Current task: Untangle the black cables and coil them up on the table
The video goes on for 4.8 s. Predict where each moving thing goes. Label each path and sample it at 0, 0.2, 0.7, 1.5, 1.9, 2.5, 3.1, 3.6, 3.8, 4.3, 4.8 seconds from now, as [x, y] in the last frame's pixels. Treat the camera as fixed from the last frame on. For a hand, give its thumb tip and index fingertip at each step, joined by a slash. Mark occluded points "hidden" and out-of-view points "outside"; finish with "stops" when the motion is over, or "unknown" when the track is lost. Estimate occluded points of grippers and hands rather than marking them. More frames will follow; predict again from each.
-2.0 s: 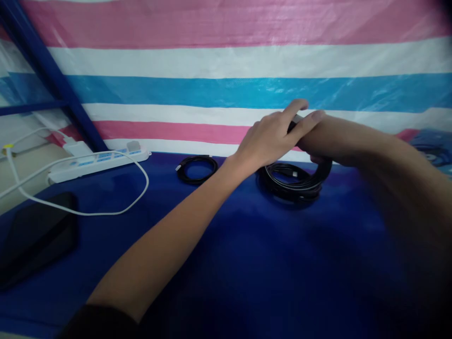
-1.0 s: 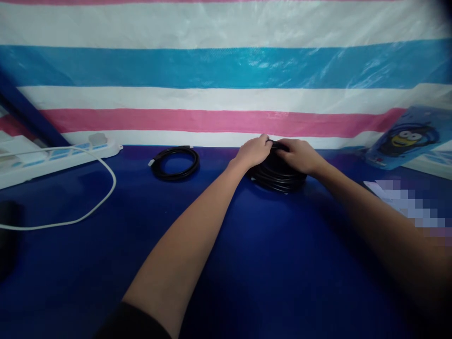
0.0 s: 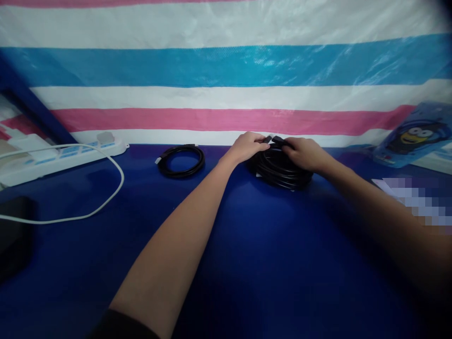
left hand: [274, 146]/[268, 145] [274, 146]/[275, 143] [269, 146]/[265, 142] [275, 150]/[285, 143] [277, 148]/[274, 142] [279, 147]/[284, 144] [278, 144]/[278, 142] [272, 143]/[268, 133] [272, 142]/[267, 134] [277, 146]/[273, 139] [278, 147]/[274, 140]
right hand: [278, 150]/[282, 148] [276, 151]/[281, 147] [279, 149]/[282, 150] [277, 151]/[281, 149] [278, 149]/[280, 146] [279, 147]/[280, 143] [280, 145]/[278, 142] [287, 140]/[285, 141] [289, 143]/[287, 144] [289, 143]/[292, 143] unknown

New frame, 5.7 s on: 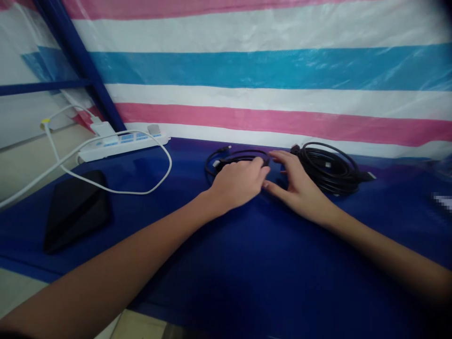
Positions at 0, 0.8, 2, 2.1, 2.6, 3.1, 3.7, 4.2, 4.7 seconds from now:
small black cable coil: [234, 164] [263, 174] [264, 177] [267, 177] [262, 186] [265, 189] [264, 194] stops
left hand: [265, 163]/[257, 170] [246, 145]/[248, 157] [246, 167]/[236, 156] [249, 179]/[242, 154] [240, 157]/[243, 159] [248, 156]/[238, 174] [245, 168]/[235, 180] stops
right hand: [264, 184]/[266, 154] [278, 167]/[273, 157] [301, 158]/[296, 168] [299, 158]/[294, 167] [276, 172]/[273, 166] [282, 175]/[277, 168] [274, 179]/[271, 174] stops

